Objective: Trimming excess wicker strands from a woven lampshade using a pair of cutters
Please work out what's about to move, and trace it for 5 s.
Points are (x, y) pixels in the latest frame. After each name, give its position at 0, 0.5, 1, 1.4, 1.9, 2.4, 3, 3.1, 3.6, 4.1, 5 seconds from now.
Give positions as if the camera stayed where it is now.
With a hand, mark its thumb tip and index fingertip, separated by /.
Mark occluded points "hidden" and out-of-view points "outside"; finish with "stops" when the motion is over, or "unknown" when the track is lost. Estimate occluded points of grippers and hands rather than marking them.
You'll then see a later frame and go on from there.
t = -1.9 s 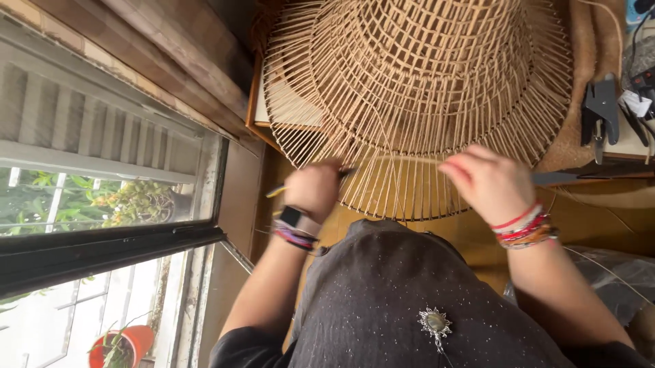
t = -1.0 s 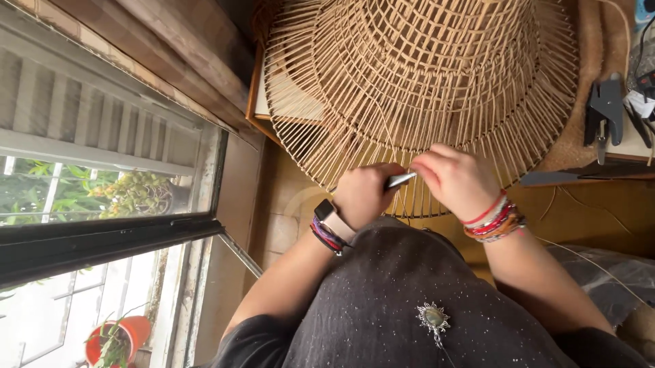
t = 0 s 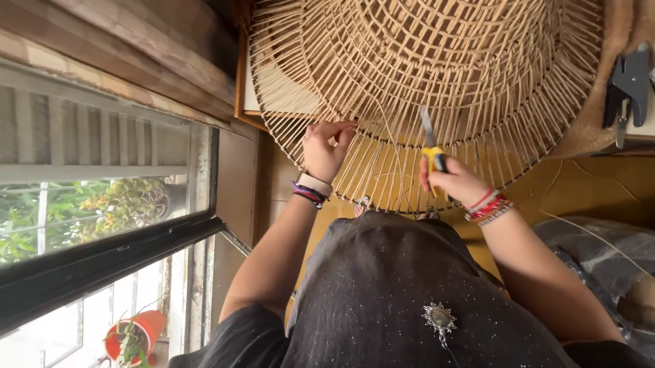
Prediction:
yellow and black needle-nose pliers: (433, 151) (395, 160) (404, 158) (438, 176) (412, 161) (449, 170) (445, 152) (477, 166) (449, 164) (459, 150) (461, 151)
long loose wicker strand: (383, 114) (375, 99) (381, 106) (403, 142) (385, 132) (417, 136) (411, 132) (427, 133) (420, 135) (422, 131) (431, 130)
left hand: (354, 127)/(355, 125) (357, 127)/(357, 123) (360, 125)/(359, 123) (401, 140)/(399, 137) (383, 133)/(377, 132) (415, 140)/(406, 140) (408, 137)/(393, 134) (406, 132)/(395, 132) (419, 139)/(412, 139) (423, 147)/(406, 136) (435, 137)/(423, 139)
right hand: (430, 179)/(419, 169) (392, 185)/(386, 177) (408, 180)/(403, 183) (440, 200)/(449, 188) (419, 184)/(405, 181) (445, 194)/(455, 195) (455, 175)/(455, 175) (473, 185)/(487, 184) (462, 186)/(448, 182) (468, 172)/(471, 166) (471, 169)/(465, 173)

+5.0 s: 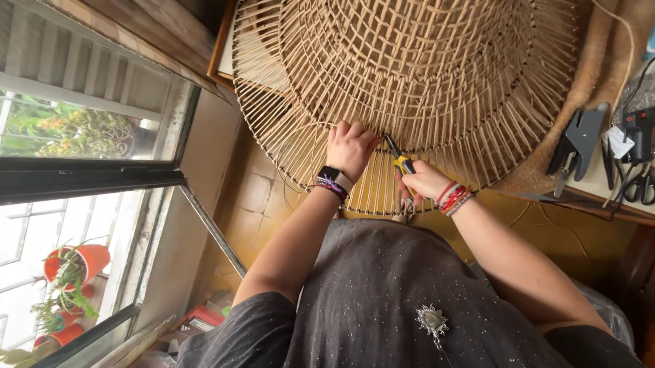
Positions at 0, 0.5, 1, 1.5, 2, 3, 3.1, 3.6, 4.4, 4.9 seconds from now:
yellow and black needle-nose pliers: (401, 160) (440, 172) (420, 160) (444, 168) (442, 164) (463, 165) (458, 163) (502, 152) (473, 152) (519, 151)
long loose wicker strand: (379, 134) (403, 144) (391, 136) (410, 142) (405, 137) (420, 144) (415, 140) (442, 133) (427, 133) (451, 123)
left hand: (380, 141)/(370, 141) (412, 156)/(407, 154) (392, 140)/(382, 145) (413, 145)/(407, 144) (406, 141)/(398, 148) (421, 145)/(415, 150) (422, 142)/(413, 149) (426, 134)/(420, 137) (435, 140)/(427, 147) (436, 150)/(412, 151)
right hand: (405, 180)/(400, 183) (436, 191)/(442, 186) (431, 181)/(422, 178) (451, 189)/(449, 188) (455, 188)/(437, 186) (475, 187)/(466, 180) (472, 184)/(461, 178) (515, 171)/(512, 153) (490, 174)/(476, 167) (528, 171)/(527, 157)

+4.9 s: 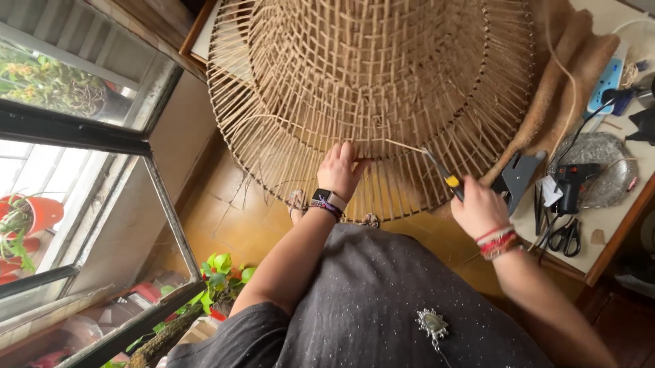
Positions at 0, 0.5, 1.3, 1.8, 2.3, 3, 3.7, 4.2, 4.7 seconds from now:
yellow and black needle-nose pliers: (450, 180) (370, 168) (276, 128) (251, 85) (259, 122) (272, 125) stops
woven wicker lampshade: (372, 84) (372, 84) (359, 44) (351, 49) (350, 67) (341, 75) stops
long loose wicker strand: (401, 144) (398, 151) (398, 151) (398, 151) (334, 140) (347, 145) (353, 149) (339, 138) (345, 139)
left hand: (372, 164)/(349, 160) (367, 150)/(378, 155) (284, 134)/(273, 113) (253, 91)/(255, 75) (264, 124)/(268, 112) (274, 129)/(277, 116) stops
right hand: (455, 200)/(458, 187) (377, 196)/(383, 170) outside outside (292, 107)/(294, 91) (324, 140)/(330, 148) (335, 153)/(344, 154) (318, 133)/(324, 143) (330, 144)/(334, 140)

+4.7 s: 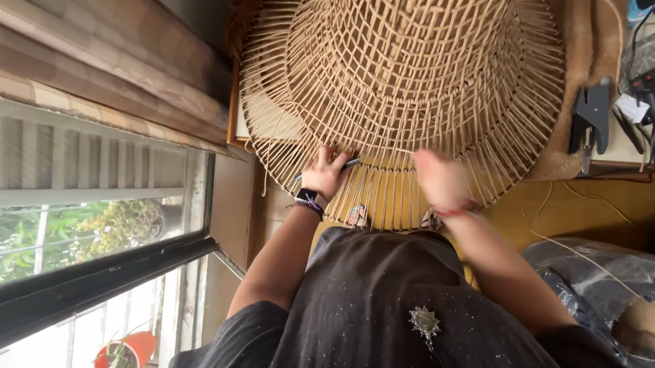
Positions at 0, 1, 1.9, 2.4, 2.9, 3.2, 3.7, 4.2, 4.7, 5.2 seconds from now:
long loose wicker strand: (397, 150) (393, 152) (387, 150) (387, 151) (398, 153) (391, 153) (386, 151) (395, 153) (413, 157) (413, 162)
right hand: (414, 160)/(416, 155) (405, 161)/(408, 160) (394, 158)/(401, 164) (395, 154)/(400, 156) (417, 162)/(415, 159) (400, 162)/(402, 160) (395, 158)/(398, 159) (407, 163)/(410, 163) (442, 170)/(446, 168) (449, 184)/(452, 186)

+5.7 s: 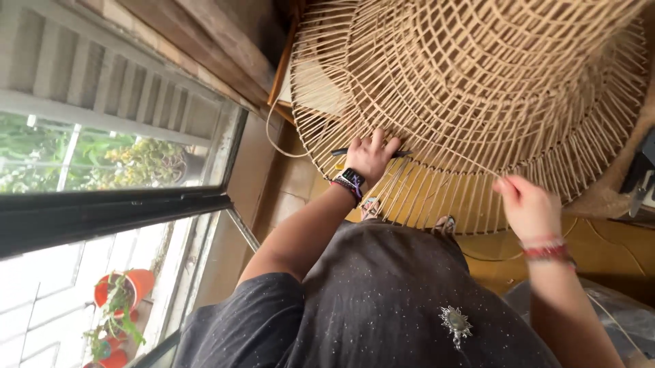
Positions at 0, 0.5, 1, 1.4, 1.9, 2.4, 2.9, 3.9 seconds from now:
yellow and black needle-nose pliers: (392, 154) (392, 154) (393, 153) (391, 154) (392, 151) (391, 151) (391, 150) (356, 101)
long loose wicker strand: (461, 155) (449, 151) (436, 143) (435, 145) (448, 147) (453, 155) (471, 165) (430, 136)
left hand: (370, 158)/(391, 145) (374, 156)/(389, 144) (386, 161)/(393, 138) (388, 151)/(390, 142) (389, 150)/(389, 142) (387, 155)/(389, 141) (388, 156)/(389, 140) (362, 86)/(374, 63)
right hand: (502, 181)/(496, 186) (482, 167)/(481, 170) (452, 153)/(453, 156) (449, 164)/(453, 163) (467, 153)/(468, 158) (478, 176)/(481, 176) (511, 191)/(511, 196) (474, 158)/(485, 183)

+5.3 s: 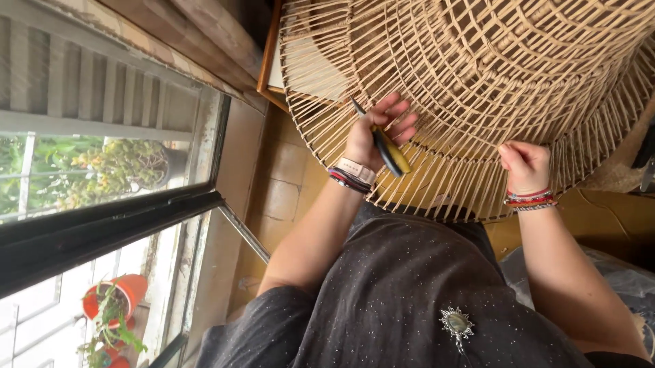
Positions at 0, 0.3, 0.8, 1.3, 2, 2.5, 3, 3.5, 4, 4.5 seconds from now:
yellow and black needle-nose pliers: (382, 140) (387, 136) (390, 112) (381, 100) (386, 98) (398, 97) (380, 150) (391, 146) (397, 154) (396, 165)
woven wicker lampshade: (469, 82) (469, 82) (469, 82) (469, 82) (469, 82) (469, 82) (469, 82) (469, 82) (469, 82) (478, 66)
long loose wicker strand: (461, 133) (460, 133) (459, 131) (459, 133) (455, 131) (443, 127) (440, 130) (451, 132) (457, 135) hidden
left hand: (389, 116)/(399, 96) (393, 122)/(404, 90) (389, 109)/(408, 93) (413, 101)/(410, 100) (411, 99)/(414, 97) (399, 111)/(401, 106) (391, 122)/(397, 112) (400, 133)/(406, 99) (404, 150)/(439, 119) (386, 174)/(406, 136)
right hand: (502, 146)/(506, 167) (502, 148)/(498, 154) (495, 149)/(507, 174) (484, 152)/(488, 152) (479, 152)/(482, 151) (466, 146)/(469, 150) (471, 146)/(486, 169) (481, 139)/(499, 168) (480, 142)/(500, 166) (642, 109)/(637, 88)

